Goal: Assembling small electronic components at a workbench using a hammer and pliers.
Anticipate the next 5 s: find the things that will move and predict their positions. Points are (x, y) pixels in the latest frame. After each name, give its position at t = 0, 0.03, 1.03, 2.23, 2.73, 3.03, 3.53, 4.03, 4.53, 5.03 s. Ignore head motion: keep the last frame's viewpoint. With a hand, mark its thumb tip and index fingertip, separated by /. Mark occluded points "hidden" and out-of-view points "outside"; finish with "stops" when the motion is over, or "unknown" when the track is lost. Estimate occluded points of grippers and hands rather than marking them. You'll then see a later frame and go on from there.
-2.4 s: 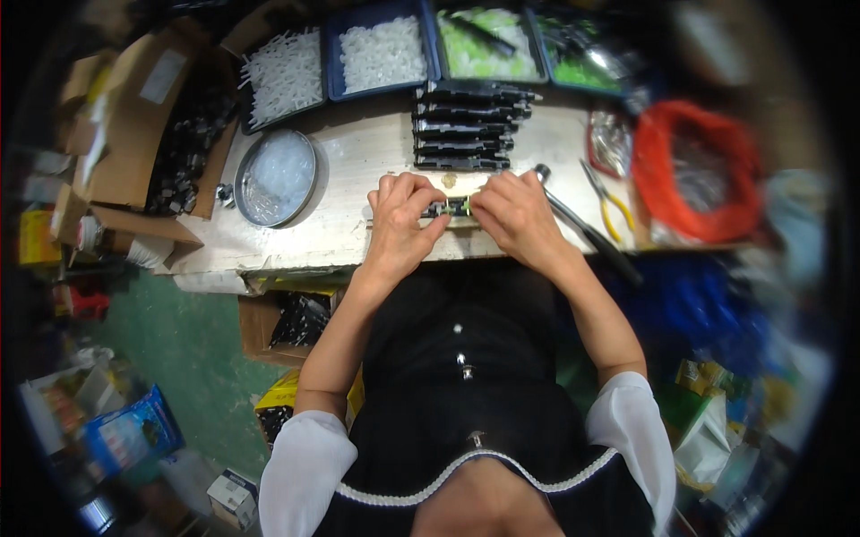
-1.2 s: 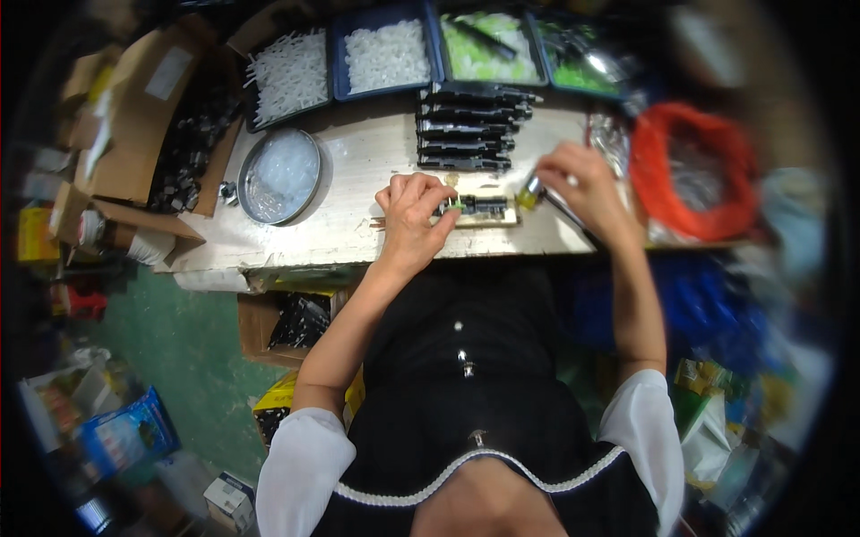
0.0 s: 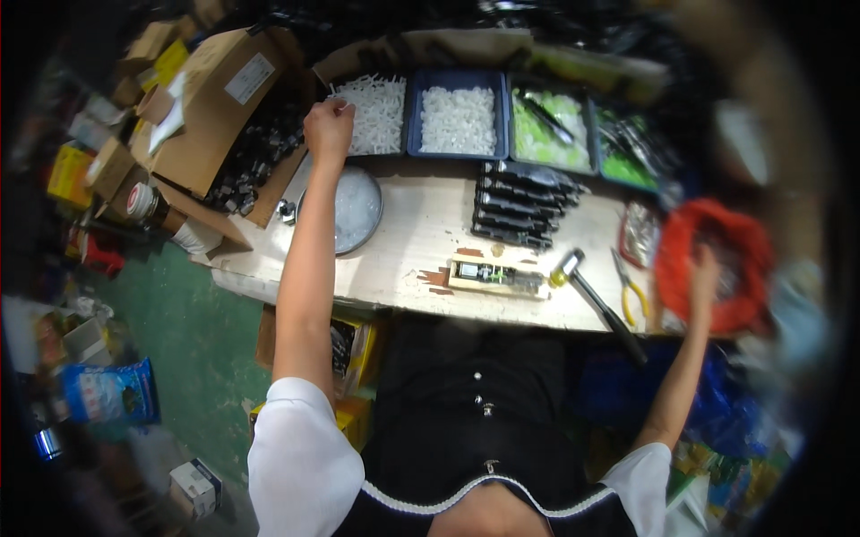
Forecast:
thin white plastic rod: (335, 98) (336, 97) (312, 209) (326, 218) (400, 232) (473, 253) (486, 271) (490, 275) (501, 282) (512, 272)
small gray metal component: hidden hidden hidden hidden (597, 260) (551, 270) (519, 278) (510, 281) (516, 287) (533, 276)
left hand: (355, 107)/(349, 105) (355, 104)/(348, 103) (316, 215)/(315, 203) (334, 233)/(334, 226) (394, 233)/(394, 224) (463, 257)/(466, 245) (479, 262)/(483, 253) (482, 266)/(486, 262) (497, 272)/(501, 270) (492, 278)/(496, 259)
right hand: (690, 257)/(695, 249) (691, 256)/(695, 247) (693, 247)/(696, 238) (711, 266)/(713, 252) (599, 267)/(600, 250) (537, 282)/(542, 264) (521, 288)/(525, 274) (524, 293)/(524, 283) (533, 297)/(530, 284) (545, 286)/(550, 273)

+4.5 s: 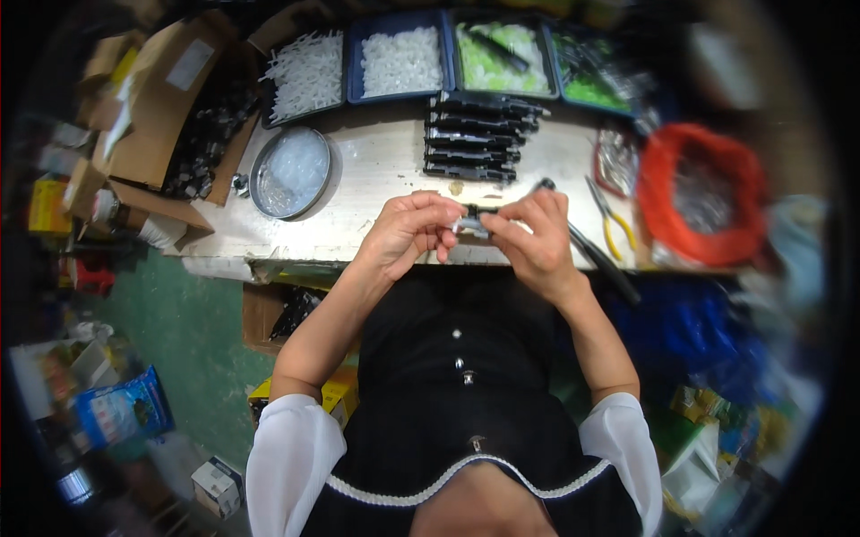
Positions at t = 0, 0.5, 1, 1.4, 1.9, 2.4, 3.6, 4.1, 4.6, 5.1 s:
hammer with yellow face and black handle: (585, 243) (585, 243) (585, 243) (585, 243) (585, 243) (585, 243) (585, 243) (585, 243) (585, 243) (564, 221)
thin white plastic rod: (460, 222) (475, 212) (463, 210) (463, 211) (467, 212) hidden hidden hidden hidden hidden
small gray metal component: (476, 224) (498, 213) (485, 212) (485, 213) (487, 214) (486, 215) (486, 215) hidden hidden hidden
black housing with green and white internals: (472, 212) (469, 214) (468, 214) (470, 217) (473, 215) (470, 218) (453, 215) (453, 215) (444, 215) (460, 216)
long black plastic cover: hidden hidden hidden hidden hidden (615, 88) (514, 208) (465, 203) (440, 210) (461, 212)
left hand: (455, 211)/(460, 210) (456, 221)/(457, 200) (458, 222)/(458, 198) (458, 223)/(459, 217) (461, 222)/(462, 219) (454, 224)/(455, 222) (497, 246)/(495, 215) (411, 233)/(399, 201) (418, 224)/(412, 188) (428, 226)/(449, 200)
right hand: (499, 236)/(491, 220) (513, 223)/(517, 208) (500, 221)/(502, 206) (509, 222)/(502, 210) (523, 226)/(503, 220) (599, 103)/(598, 92) (525, 195)/(533, 161) (486, 218)/(468, 189) (461, 221)/(435, 200) (564, 224)/(567, 199)

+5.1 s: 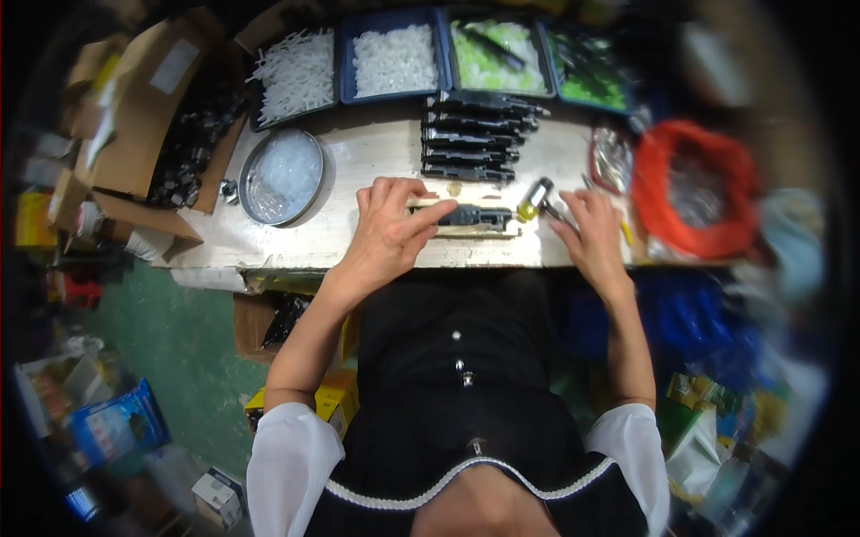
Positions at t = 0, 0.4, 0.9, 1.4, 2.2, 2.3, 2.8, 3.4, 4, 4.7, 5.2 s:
hammer with yellow face and black handle: (567, 222) (571, 233) (565, 245) (563, 249) (556, 246) (555, 242) (531, 210) (497, 206) (578, 225) stops
yellow-handled pliers: (619, 224) (619, 224) (619, 224) (619, 224) (619, 224) (619, 224) (619, 224) (619, 224) (619, 224) (645, 230) (593, 263)
black housing with green and white internals: (461, 220) (461, 220) (461, 220) (461, 220) (461, 220) (461, 220) (461, 220) (461, 220) (473, 210) (443, 244) (433, 261)
long black plastic cover: (464, 215) (464, 215) (464, 215) (464, 215) (464, 215) (464, 215) (464, 215) (464, 215) (476, 204) (443, 242) (433, 259)
left hand: (428, 229)/(450, 203) (428, 229)/(461, 216) (431, 228)/(465, 214) (438, 226)/(467, 216) (421, 216)/(444, 185) (420, 219)/(444, 186) (427, 223)/(436, 195) (466, 263)/(474, 236) (456, 218)/(468, 198) (449, 236)/(458, 216) (441, 256)/(453, 241)
right hand: (563, 222)/(565, 198) (557, 228)/(558, 214) (529, 224)/(539, 216) (514, 228)/(525, 221) (515, 225)/(512, 209) (514, 219)/(506, 193) (477, 192)/(486, 193) (454, 194)/(455, 184) (584, 211)/(582, 200) (644, 232)/(639, 248) (600, 268)/(579, 267)

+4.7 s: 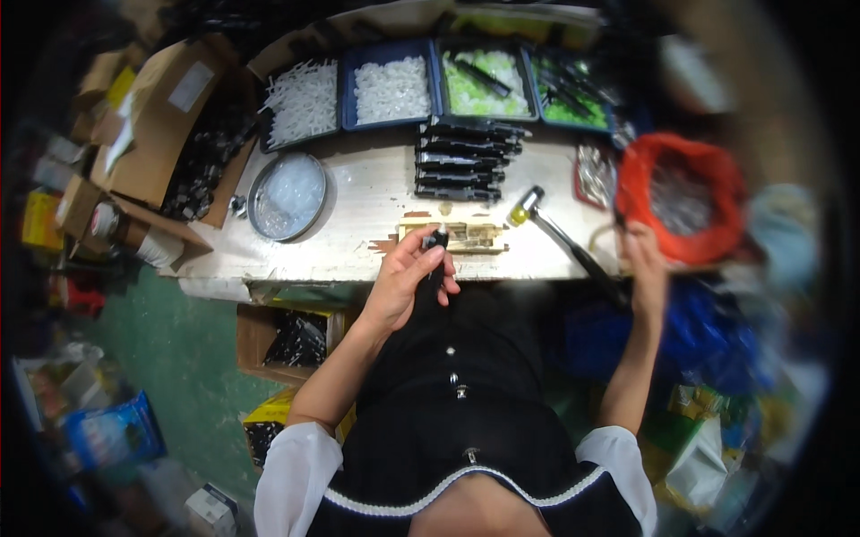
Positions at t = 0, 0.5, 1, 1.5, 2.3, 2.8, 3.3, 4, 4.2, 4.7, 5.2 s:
yellow-handled pliers: (623, 236) (557, 259) (462, 286) (459, 289) (411, 318) (447, 315) (465, 308) (446, 254) (445, 261) (412, 296) (444, 275)
black housing with green and white internals: (433, 258) (424, 273) (418, 273) (418, 277) (381, 332) hidden hidden hidden hidden hidden hidden
long black plastic cover: (433, 255) (424, 270) (418, 272) (418, 276) (382, 332) hidden hidden hidden hidden hidden hidden
black plastic assembly: hidden hidden hidden hidden hidden hidden (477, 122) (400, 247) (402, 253) (369, 309) hidden
left hand: (437, 249)/(446, 232) (430, 267)/(442, 255) (426, 275)/(429, 259) (428, 279)/(425, 264) (383, 329)/(390, 329) (349, 252)/(356, 249) (488, 132)/(489, 112) (413, 248)/(416, 234) (417, 254)/(413, 235) (371, 304)/(388, 306) (421, 197)/(417, 172)
right hand: (627, 241)/(624, 257) (577, 271)/(557, 271) (469, 303)/(477, 290) (469, 303)/(477, 293) (447, 326)/(452, 315) (459, 328)/(469, 318) (466, 324)/(478, 316) (454, 274)/(466, 268) (453, 277)/(466, 271) (429, 311)/(441, 299) (446, 298)/(457, 287)

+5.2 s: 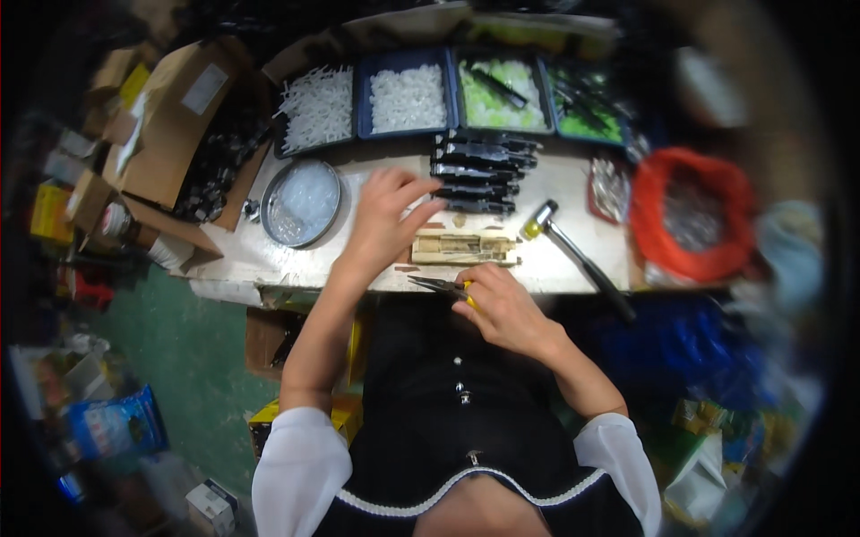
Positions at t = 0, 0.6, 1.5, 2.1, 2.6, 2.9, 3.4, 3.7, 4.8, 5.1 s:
yellow-handled pliers: (457, 290) (497, 266) (466, 287) (468, 286) (482, 293) (495, 256) (478, 253) (472, 284) (494, 283) (504, 270)
black plastic assembly: hidden (412, 177) (398, 306) hidden hidden hidden hidden hidden hidden hidden
black plastic assembly: hidden (497, 142) (497, 142) (497, 142) (494, 144) (411, 179) (418, 249) (403, 299) hidden hidden
black plastic assembly: hidden hidden hidden hidden hidden hidden hidden hidden (473, 147) (428, 176)
left hand: (435, 209)/(432, 183) (401, 157)/(406, 130) (411, 277)/(424, 281) (348, 313)/(345, 294) (506, 153)/(504, 135) (419, 154)/(423, 128) (437, 243)/(435, 225) (418, 267)/(433, 275) (490, 182)/(493, 161) (437, 170)/(435, 142)
right hand: (458, 309)/(468, 299) (492, 284)/(503, 276) (463, 301)/(477, 294) (466, 304)/(477, 294) (482, 310)/(493, 302) (489, 275)/(498, 265) (475, 271)/(482, 261) (466, 300)/(482, 290) (488, 301)/(501, 293) (498, 289)/(509, 283)

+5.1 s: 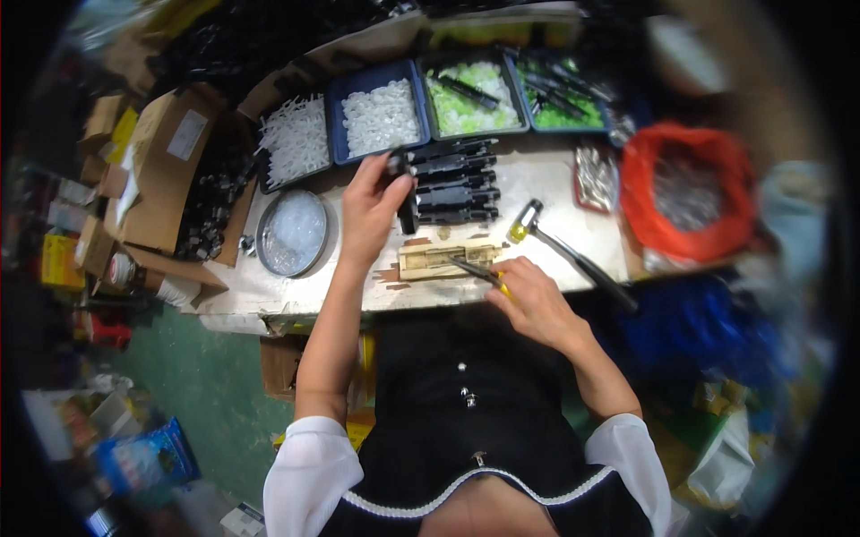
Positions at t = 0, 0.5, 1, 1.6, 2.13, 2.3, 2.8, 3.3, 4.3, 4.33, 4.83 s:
yellow-handled pliers: (493, 278) (460, 265) (466, 292) (477, 285) (494, 282) (497, 272) (449, 266) (449, 281) (472, 292) (474, 290) (473, 256)
black plastic assembly: (403, 195) (399, 265) (397, 317) hidden hidden hidden hidden hidden hidden hidden hidden
black plastic assembly: hidden hidden hidden hidden (449, 148) (418, 153) (386, 269) (396, 296) hidden hidden hidden
black plastic assembly: hidden hidden hidden hidden hidden hidden hidden hidden (454, 153) (459, 153) (385, 238)
left hand: (411, 187)/(406, 160) (412, 261)/(412, 244) (407, 285)/(424, 288) (333, 347)/(329, 334) (468, 174)/(468, 156) (422, 162)/(423, 153) (396, 263)/(399, 242) (401, 279)/(410, 274) (465, 155)/(463, 140) (468, 154)/(465, 138) (386, 210)/(389, 190)
right hand: (489, 298)/(500, 289) (455, 283)/(469, 275) (467, 305)/(478, 296) (478, 306)/(490, 292) (492, 301)/(507, 291) (497, 292)/(507, 281) (446, 283)/(461, 276) (448, 300)/(462, 292) (472, 311)/(483, 300) (476, 310)/(487, 299) (472, 275)/(485, 269)

